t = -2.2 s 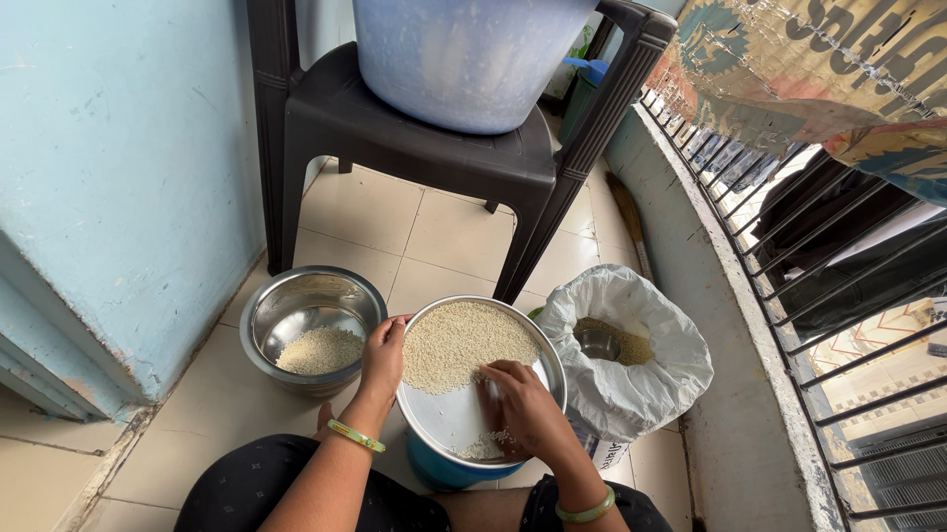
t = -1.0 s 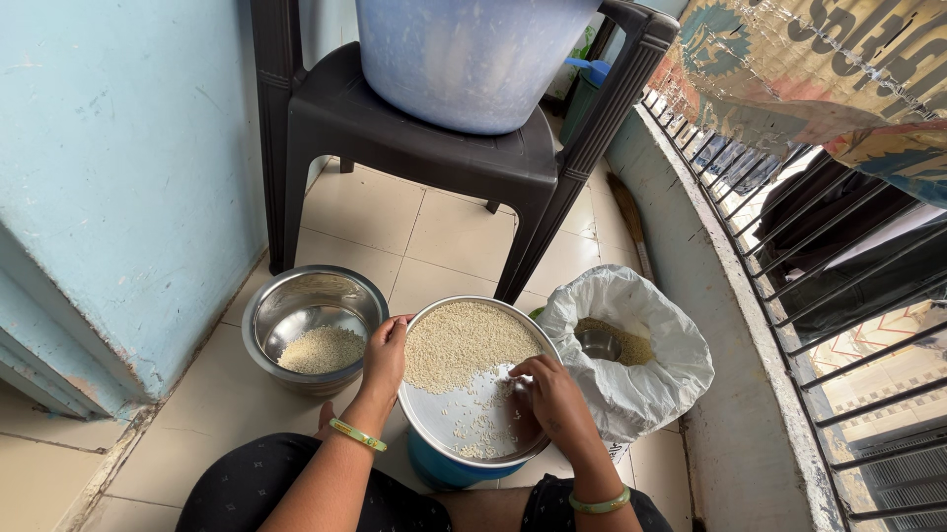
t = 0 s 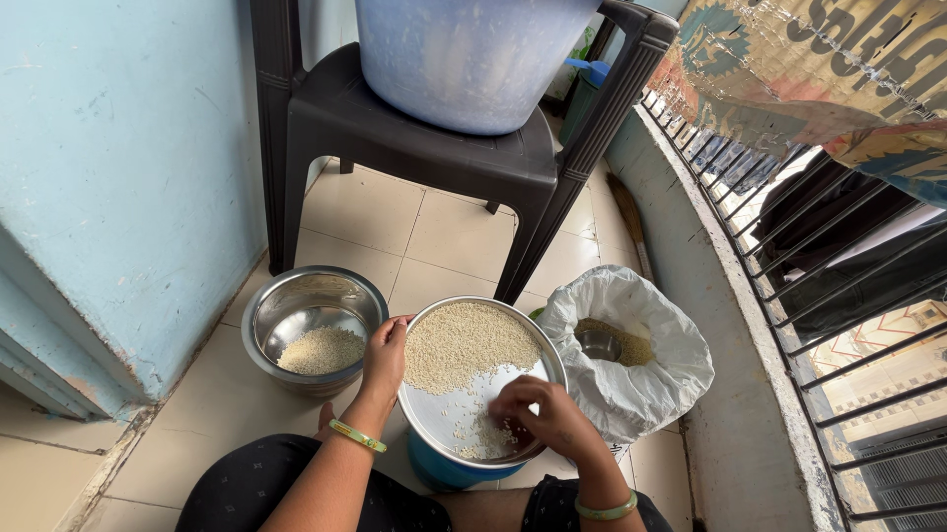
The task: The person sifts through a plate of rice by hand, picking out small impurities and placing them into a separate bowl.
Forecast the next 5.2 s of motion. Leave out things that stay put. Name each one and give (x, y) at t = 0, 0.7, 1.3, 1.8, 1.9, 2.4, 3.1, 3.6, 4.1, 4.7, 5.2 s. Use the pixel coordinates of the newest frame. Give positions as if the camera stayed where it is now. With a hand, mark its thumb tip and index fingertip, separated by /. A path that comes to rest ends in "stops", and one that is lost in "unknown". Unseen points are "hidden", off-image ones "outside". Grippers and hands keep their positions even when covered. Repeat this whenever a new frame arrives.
right hand: (507, 410)/(493, 405) (519, 398)/(488, 380) (503, 415)/(473, 417) (497, 411)/(480, 414) (499, 409)/(471, 400) (489, 420)/(463, 418) (483, 437)/(458, 439) (493, 403)/(474, 391) (500, 397)/(479, 383) (500, 410)/(485, 415) (500, 401)/(484, 400)

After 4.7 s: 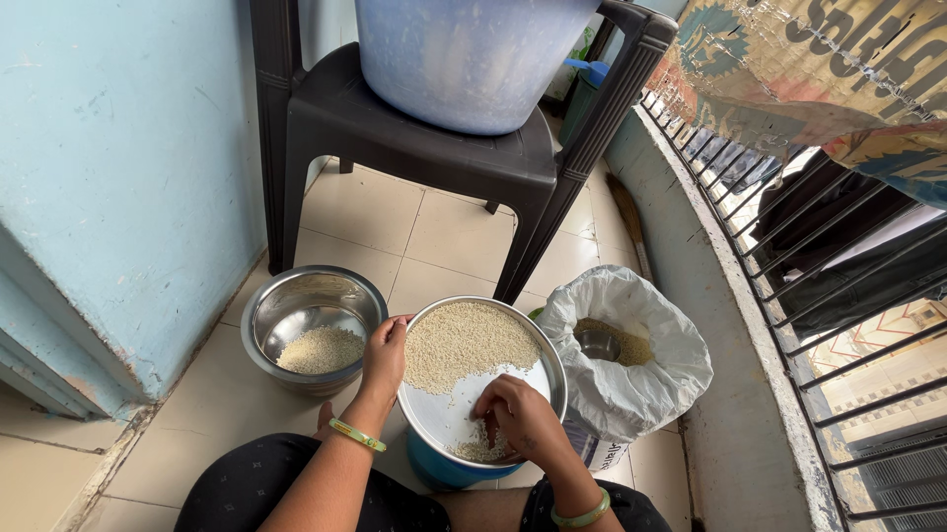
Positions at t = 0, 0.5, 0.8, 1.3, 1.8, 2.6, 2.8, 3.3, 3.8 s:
right hand: (499, 409)/(484, 415) (499, 401)/(483, 399) (484, 424)/(466, 427) (489, 420)/(464, 409) (479, 421)/(451, 412) (527, 386)/(510, 374) (545, 378)/(524, 361) (551, 380)/(530, 362) (530, 393)/(510, 382)

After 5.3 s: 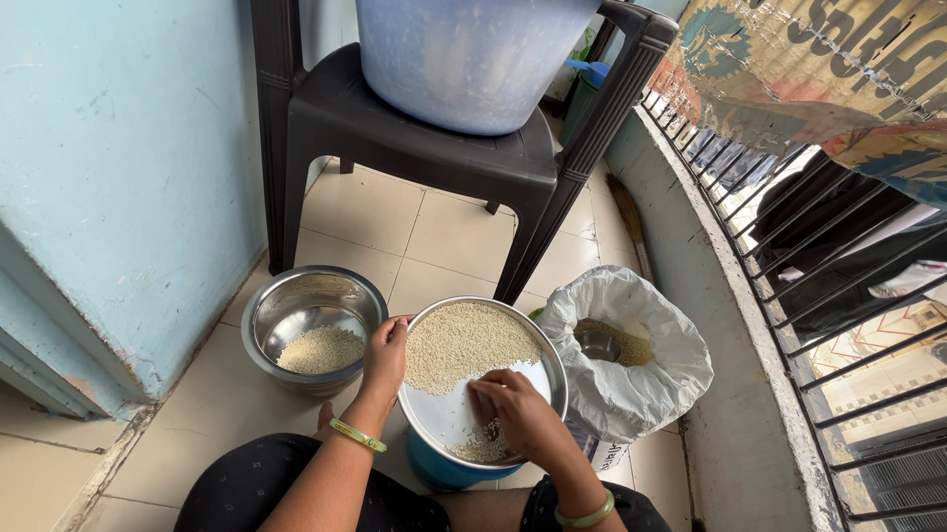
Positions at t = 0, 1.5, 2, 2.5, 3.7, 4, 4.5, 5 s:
right hand: (495, 398)/(470, 381) (487, 445)/(471, 445) (494, 406)/(478, 399) (523, 380)/(502, 365) (541, 370)/(527, 352) (542, 369)/(528, 361) (531, 388)/(505, 374) (486, 409)/(515, 366)

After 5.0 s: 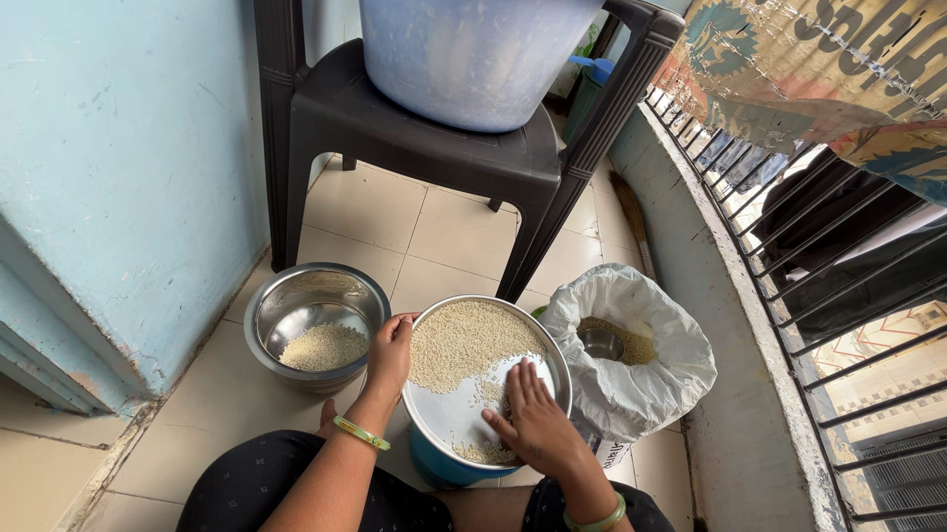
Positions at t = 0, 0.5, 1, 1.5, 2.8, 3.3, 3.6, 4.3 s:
left hand: (408, 318)/(419, 319) (407, 320)/(419, 320) (408, 318)/(419, 318) (407, 319)/(418, 320) (408, 319)/(420, 320) (407, 336)/(404, 335) (416, 390)/(405, 360) (412, 388)/(398, 371)
right hand: (489, 407)/(518, 365) (488, 440)/(468, 432) (526, 411)/(516, 409) (496, 426)/(476, 423) (513, 379)/(507, 371) (541, 383)/(516, 369) (524, 407)/(497, 389) (526, 446)/(509, 426)

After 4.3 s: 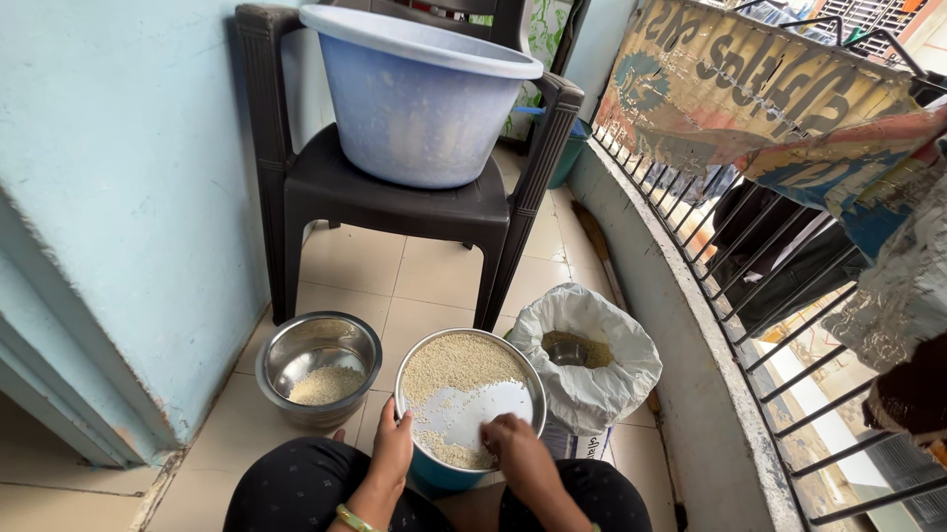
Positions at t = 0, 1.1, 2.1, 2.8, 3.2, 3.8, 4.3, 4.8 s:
round steel plate of rice: (471, 400) (480, 431) (471, 414) stops
left hand: (408, 412)/(396, 400) (400, 431)/(402, 412) (399, 415)/(397, 397) stops
right hand: (501, 448)/(487, 434) (443, 469)/(435, 412) (464, 462)/(451, 458) (408, 437)/(399, 398) (441, 468)/(423, 453) (436, 438)/(417, 428) (429, 432)/(404, 408) (437, 420)/(416, 398)

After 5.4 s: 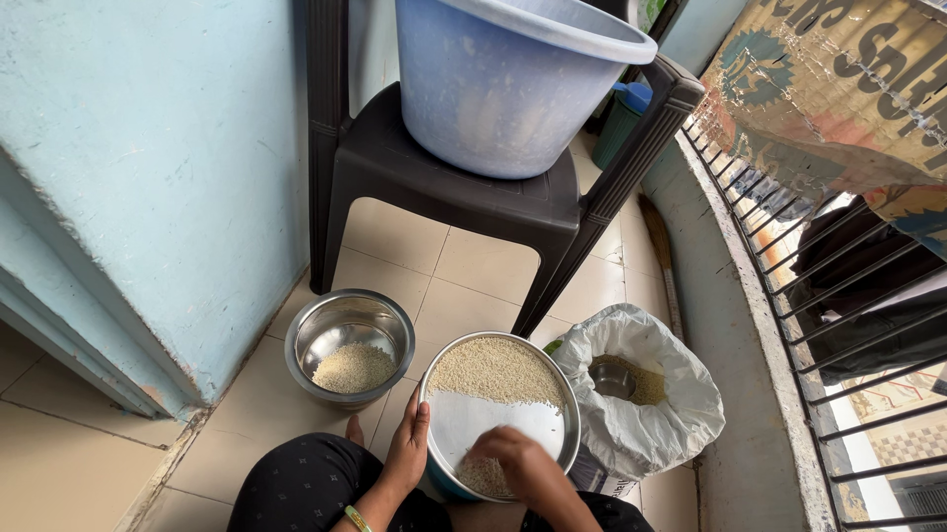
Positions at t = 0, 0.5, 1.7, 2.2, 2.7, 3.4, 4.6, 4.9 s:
round steel plate of rice: (499, 417) (497, 416) (499, 417) (497, 421) (496, 418) (496, 413) (483, 344) (483, 353)
left hand: (424, 406)/(421, 383) (422, 406)/(420, 383) (423, 408)/(422, 387) (425, 408)/(423, 385) (423, 408)/(422, 384) (448, 443)/(427, 427) (448, 375)/(442, 360) (448, 385)/(446, 361)
right hand: (506, 452)/(466, 455) (507, 450)/(489, 430) (431, 409)/(429, 391) (516, 399)/(513, 395) (519, 392)/(511, 379) (516, 446)/(504, 432) (510, 354)/(489, 344) (513, 363)/(491, 353)

